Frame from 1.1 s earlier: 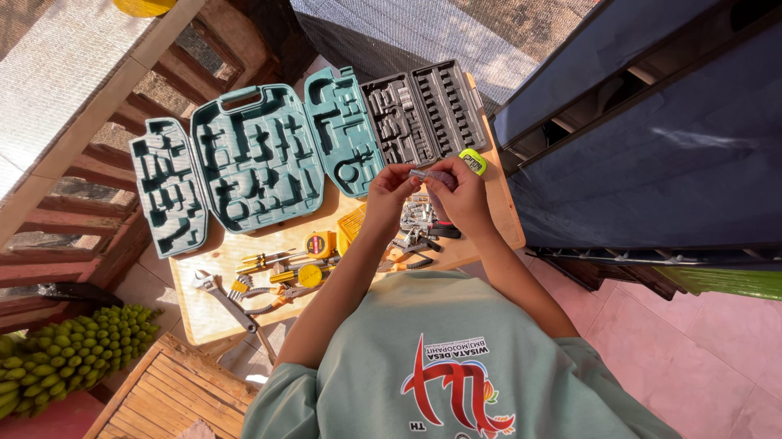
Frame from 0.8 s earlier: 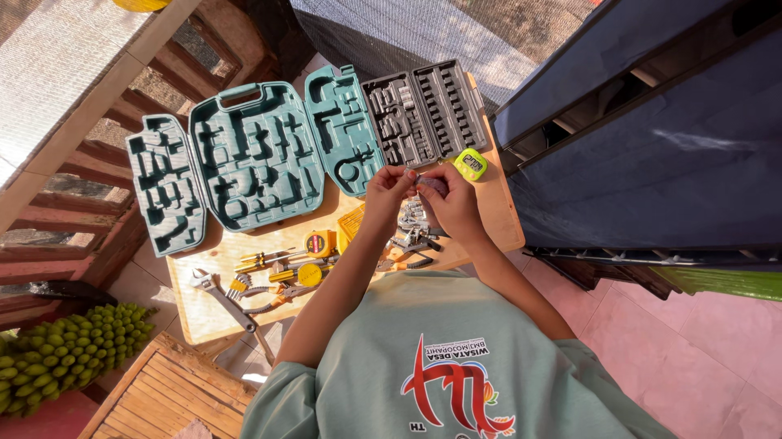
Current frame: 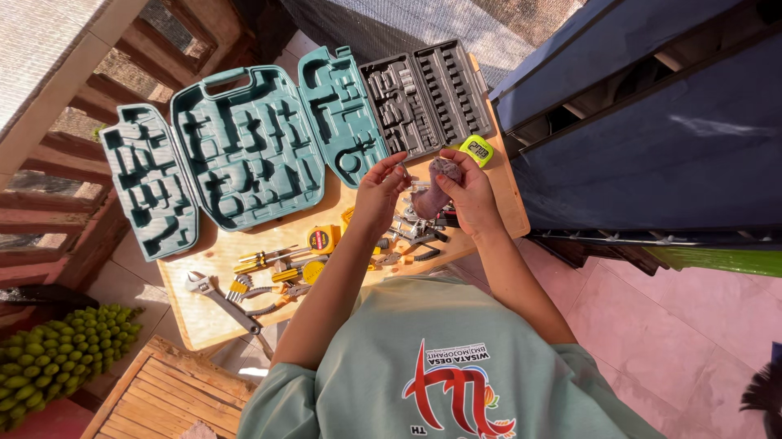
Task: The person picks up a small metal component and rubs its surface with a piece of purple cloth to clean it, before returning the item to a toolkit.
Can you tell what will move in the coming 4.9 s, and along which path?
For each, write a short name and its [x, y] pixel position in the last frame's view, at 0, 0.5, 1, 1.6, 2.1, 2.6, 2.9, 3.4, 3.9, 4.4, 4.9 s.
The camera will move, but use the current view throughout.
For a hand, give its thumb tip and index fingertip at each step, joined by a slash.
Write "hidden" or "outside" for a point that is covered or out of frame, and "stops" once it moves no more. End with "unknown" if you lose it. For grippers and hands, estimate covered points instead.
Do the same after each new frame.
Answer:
purple cloth: [436, 190] [424, 202] [415, 202] [412, 183] [412, 185] [417, 185] [417, 188] [414, 176] [423, 191] [425, 176] [421, 178]
small metal socket: [404, 178] [406, 178] [406, 178] [398, 168] [400, 167] [402, 166] [402, 165] [397, 161] [392, 158] [393, 161] [403, 169]
left hand: [400, 167]/[405, 154] [404, 180]/[406, 167] [406, 184]/[409, 173] [393, 167]/[398, 161] [394, 167]/[403, 157] [396, 170]/[398, 152] [404, 171]/[405, 157] [402, 175]/[398, 155] [388, 160]/[388, 152] [390, 162]/[389, 155] [397, 166]/[398, 159]
right hand: [438, 176]/[442, 154] [423, 184]/[423, 172] [414, 183]/[414, 175] [409, 159]/[411, 149] [413, 158]/[414, 150] [415, 163]/[415, 155] [412, 168]/[412, 160] [419, 178]/[410, 164] [416, 174]/[410, 163] [411, 176]/[419, 166] [405, 175]/[418, 169]

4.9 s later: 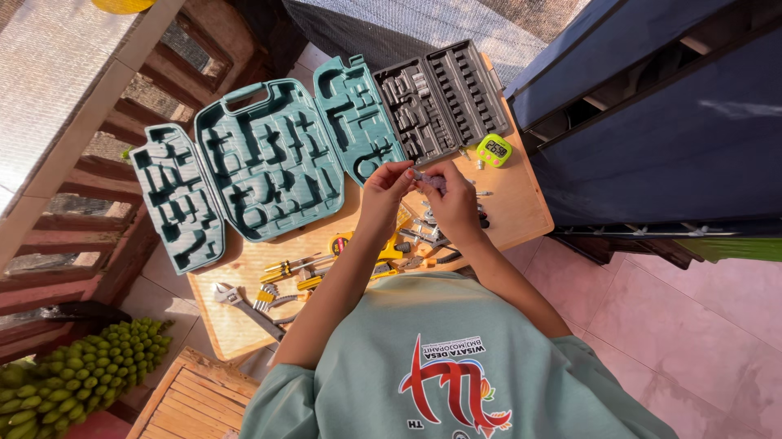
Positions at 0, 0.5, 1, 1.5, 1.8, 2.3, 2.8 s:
purple cloth: [434, 184] [429, 194] [437, 212] [437, 199] [430, 202] stops
small metal socket: [415, 176] [412, 182] [408, 188] [410, 188] [421, 193] [425, 190] [430, 130]
left hand: [410, 173]/[411, 166] [415, 179]/[414, 177] [401, 183]/[403, 179] [402, 186]/[404, 183] [417, 195]/[420, 187] [422, 193]/[420, 185] [420, 170]/[417, 163]
right hand: [418, 182]/[431, 175] [420, 195]/[430, 189] [433, 185]/[438, 179] [458, 183]/[465, 170] [430, 203]/[426, 184] [427, 192]/[418, 182] [433, 135]/[432, 125]

